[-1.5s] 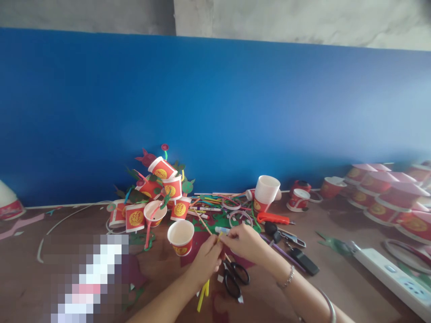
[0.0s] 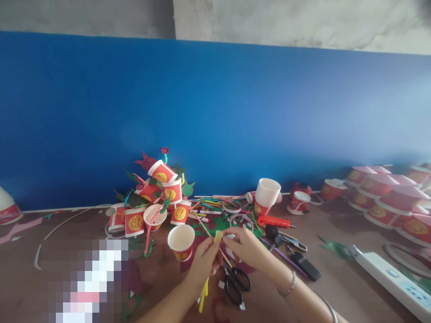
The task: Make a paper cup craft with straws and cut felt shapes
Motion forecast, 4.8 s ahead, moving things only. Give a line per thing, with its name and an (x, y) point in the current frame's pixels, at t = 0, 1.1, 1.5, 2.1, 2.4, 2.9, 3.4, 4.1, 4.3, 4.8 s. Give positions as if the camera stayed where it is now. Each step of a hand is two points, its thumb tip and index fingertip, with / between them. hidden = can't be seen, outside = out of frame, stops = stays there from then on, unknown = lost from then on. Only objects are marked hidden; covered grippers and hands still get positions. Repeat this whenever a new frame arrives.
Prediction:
left hand: (222, 238)/(222, 249) (218, 235)/(215, 230) (221, 238)/(218, 230) (222, 237)/(220, 242) (223, 238)/(223, 242) (223, 238)/(224, 245) (222, 237)/(223, 244) (219, 235)/(220, 244) (223, 238)/(222, 247) (219, 235)/(219, 244)
right hand: (226, 239)/(221, 240) (226, 239)/(225, 247) (225, 240)/(224, 247) (226, 240)/(224, 247) (228, 238)/(226, 245) (230, 238)/(224, 243) (228, 239)/(217, 232) (226, 237)/(223, 237) (227, 235)/(225, 242) (223, 242)/(219, 241)

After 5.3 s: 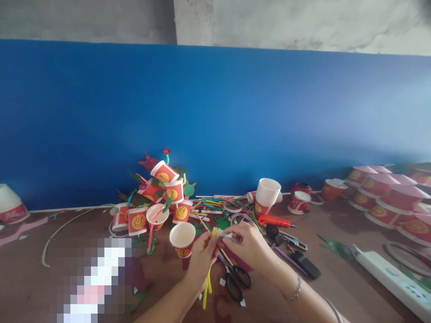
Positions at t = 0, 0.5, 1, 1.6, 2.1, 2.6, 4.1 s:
yellow and clear straw bundle: (210, 266) (211, 266) (212, 266) (211, 266) (211, 265) (212, 265) (215, 283)
left hand: (221, 234)/(221, 244) (222, 235)/(223, 242) (223, 235)/(224, 244) (223, 234)/(223, 246) (222, 234)/(223, 242) (222, 235)/(222, 241) (241, 261)/(232, 268)

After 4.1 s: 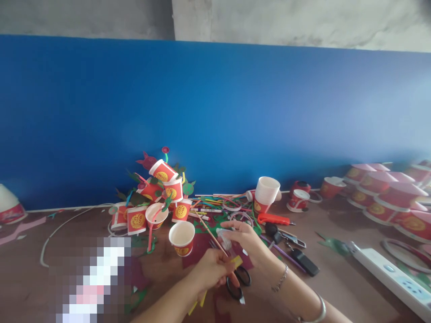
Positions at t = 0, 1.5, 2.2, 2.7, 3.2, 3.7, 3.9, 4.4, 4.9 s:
yellow and clear straw bundle: (214, 281) (208, 266) (209, 260) (212, 258) (210, 251) (211, 264) (212, 267) (216, 274) (213, 282)
left hand: (240, 259)/(231, 266) (222, 235)/(217, 240) (219, 231)/(217, 242) (223, 236)/(220, 248) (218, 230)/(216, 241) (225, 237)/(223, 250) (229, 243)/(227, 259) (237, 254)/(238, 267) (235, 257)/(236, 270)
right hand: (222, 233)/(220, 226) (225, 234)/(222, 229) (224, 237)/(220, 232) (223, 233)/(229, 249) (225, 242)/(218, 227) (227, 247)/(222, 241) (232, 255)/(219, 240) (224, 238)/(216, 228) (224, 237)/(217, 225)

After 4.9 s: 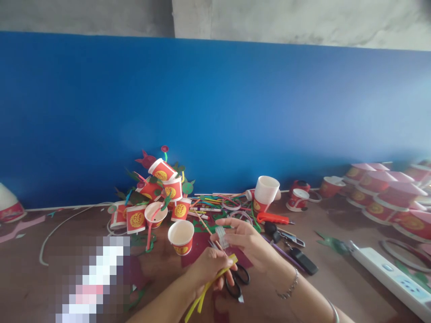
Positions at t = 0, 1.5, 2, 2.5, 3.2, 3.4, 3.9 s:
yellow and clear straw bundle: (212, 281) (202, 272) (215, 232) (211, 222) (214, 215) (210, 242) (224, 264)
small clear tape roll: (222, 238) (223, 244) (224, 244) (215, 235) (221, 233) (226, 229) (220, 214)
black-handled scissors: (234, 275) (231, 276) (242, 264) (259, 235) (246, 236) (240, 228) (235, 229)
left hand: (234, 256)/(235, 269) (223, 237)/(218, 242) (218, 234)/(221, 234) (216, 222)/(216, 224) (219, 218)/(219, 217) (227, 223)/(223, 220) (223, 239)/(218, 240)
right hand: (223, 236)/(216, 224) (237, 264)/(232, 259) (249, 268)/(237, 262) (262, 240)/(249, 234) (250, 243)/(244, 235) (250, 237)/(242, 227) (232, 232)/(231, 220)

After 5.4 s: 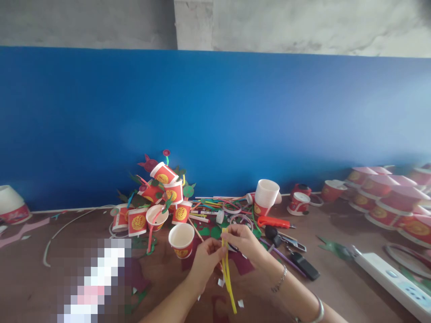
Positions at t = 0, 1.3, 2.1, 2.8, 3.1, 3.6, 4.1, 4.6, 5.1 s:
yellow and clear straw bundle: (226, 267) (220, 250) (216, 246) (227, 254) (220, 251) (220, 244) (223, 247) (226, 236) (223, 235)
left hand: (229, 247)/(223, 250) (223, 238)/(224, 239) (217, 237)/(219, 241) (228, 244)/(231, 256) (218, 233)/(219, 242) (220, 236)/(221, 244) (227, 242)/(225, 253) (216, 232)/(217, 231) (224, 237)/(227, 237)
right hand: (220, 233)/(227, 242) (224, 226)/(223, 233) (224, 229)/(221, 237) (221, 239)/(224, 248) (220, 247)/(220, 244) (233, 226)/(231, 227) (220, 237)/(221, 242) (227, 221)/(232, 232) (225, 227)/(223, 230)

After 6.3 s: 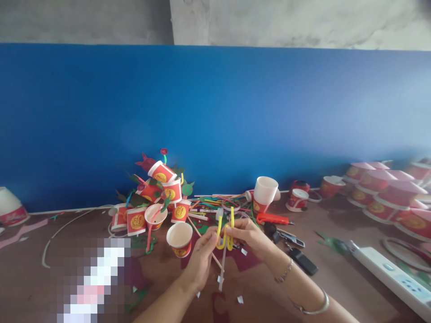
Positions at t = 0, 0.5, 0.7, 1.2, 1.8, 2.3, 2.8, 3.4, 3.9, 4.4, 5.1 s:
yellow and clear straw bundle: (225, 240) (227, 245) (226, 236) (235, 217) (205, 221) (201, 228) (201, 232) (202, 245) (208, 250) (206, 250) (201, 247)
red and white paper cup: (179, 240) (179, 240) (179, 240) (180, 241) (197, 240) (197, 240) (197, 239) (202, 247) (209, 252) (205, 251) (201, 249)
left hand: (219, 233)/(227, 234) (224, 234)/(233, 247) (218, 231)/(219, 236) (194, 243)/(165, 223) (202, 242)/(189, 226) (202, 243)/(192, 225) (203, 243)/(193, 225) (212, 256)/(200, 233) (218, 268)/(214, 241) (217, 262)/(212, 239) (215, 261)/(209, 236)
right hand: (225, 228)/(223, 237) (223, 235)/(220, 240) (225, 226)/(224, 231) (237, 210)/(233, 211) (204, 223)/(199, 224) (206, 229)/(196, 231) (206, 232)/(195, 233) (206, 212)/(199, 217) (196, 237)/(194, 240) (209, 243)/(201, 250) (204, 240)/(196, 246)

